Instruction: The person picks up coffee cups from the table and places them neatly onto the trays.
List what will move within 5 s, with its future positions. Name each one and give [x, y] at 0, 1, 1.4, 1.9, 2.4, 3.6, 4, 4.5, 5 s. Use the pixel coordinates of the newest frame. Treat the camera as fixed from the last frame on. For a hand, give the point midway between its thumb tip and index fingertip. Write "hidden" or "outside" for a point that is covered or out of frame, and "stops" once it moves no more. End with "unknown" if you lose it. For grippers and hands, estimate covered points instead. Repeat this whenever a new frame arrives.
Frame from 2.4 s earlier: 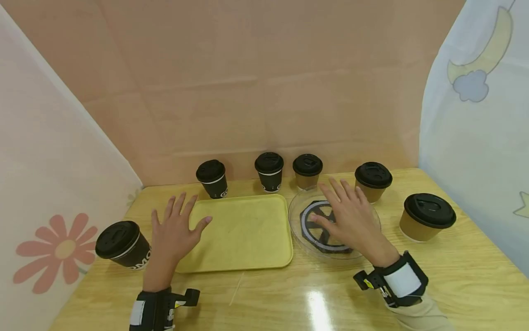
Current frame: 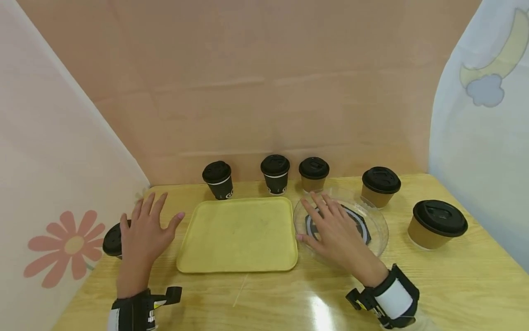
left hand: [174, 205] [157, 207] [152, 208] [147, 210] [144, 213] [144, 218] [145, 221] stops
right hand: [303, 221] [295, 228] [292, 233] [287, 237] [283, 242] [273, 261] [272, 264] [272, 268] [275, 272]

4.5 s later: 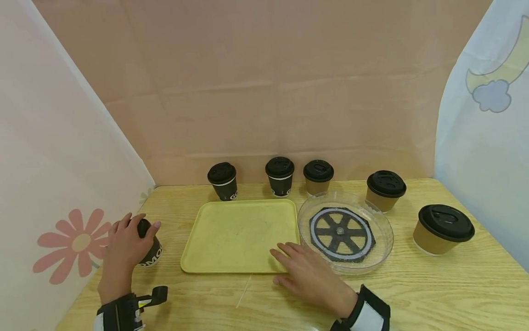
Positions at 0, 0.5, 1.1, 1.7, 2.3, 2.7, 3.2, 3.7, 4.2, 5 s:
right hand: [276, 269] [279, 273] [286, 277] stops

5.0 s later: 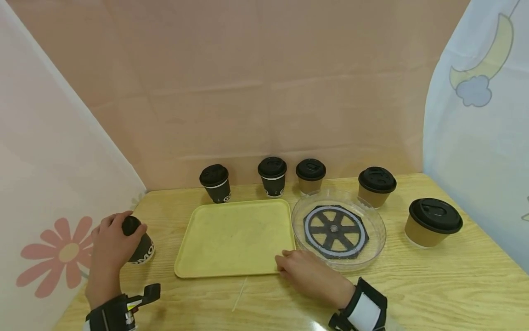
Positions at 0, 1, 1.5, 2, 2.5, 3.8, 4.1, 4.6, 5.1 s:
black lidded coffee cup: [131, 241] [139, 226] [142, 223] [146, 219] [154, 216] [171, 210] [176, 209] [184, 207] [196, 202]
left hand: [135, 220] [140, 209] [143, 205] [147, 203] [158, 201] [175, 198] [179, 198] [188, 195] [201, 190]

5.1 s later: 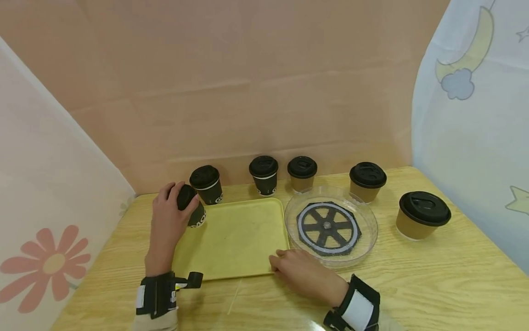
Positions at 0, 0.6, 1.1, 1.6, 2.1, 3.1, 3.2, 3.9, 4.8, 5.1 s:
black lidded coffee cup: [187, 206] [193, 207] [196, 210] stops
left hand: [192, 192] [198, 192] [202, 194] [201, 194] [200, 192] [200, 192] [200, 192] [201, 190] [209, 173] [210, 169]

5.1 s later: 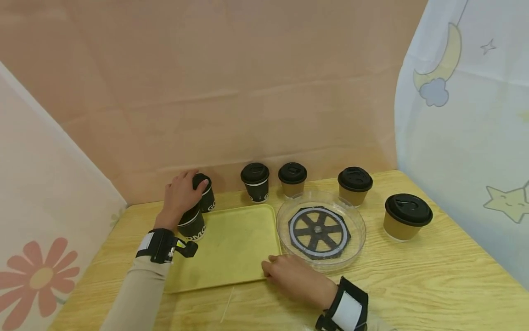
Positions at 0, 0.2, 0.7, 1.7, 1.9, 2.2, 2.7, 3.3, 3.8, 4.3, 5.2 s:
black lidded coffee cup: [199, 193] [199, 193] [199, 193] [199, 193] [200, 192] [199, 190] [200, 186] [204, 185] [209, 191] [209, 200] [212, 236]
left hand: [202, 176] [205, 175] [206, 179] [206, 179] [206, 178] [206, 176] [206, 173] [211, 174] [216, 180] [217, 190] [224, 228]

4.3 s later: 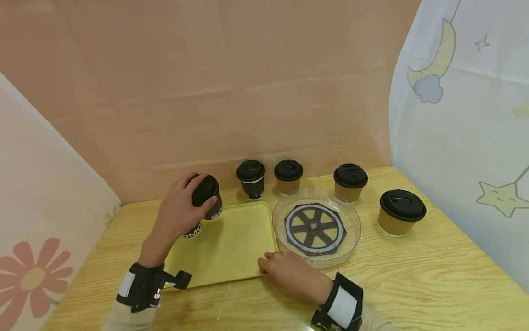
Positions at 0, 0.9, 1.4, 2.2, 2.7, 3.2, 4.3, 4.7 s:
black lidded coffee cup: [204, 198] [208, 233] [208, 245] stops
left hand: [212, 187] [220, 225] [219, 238] [221, 238] [220, 237] [217, 238] [189, 268] [191, 275]

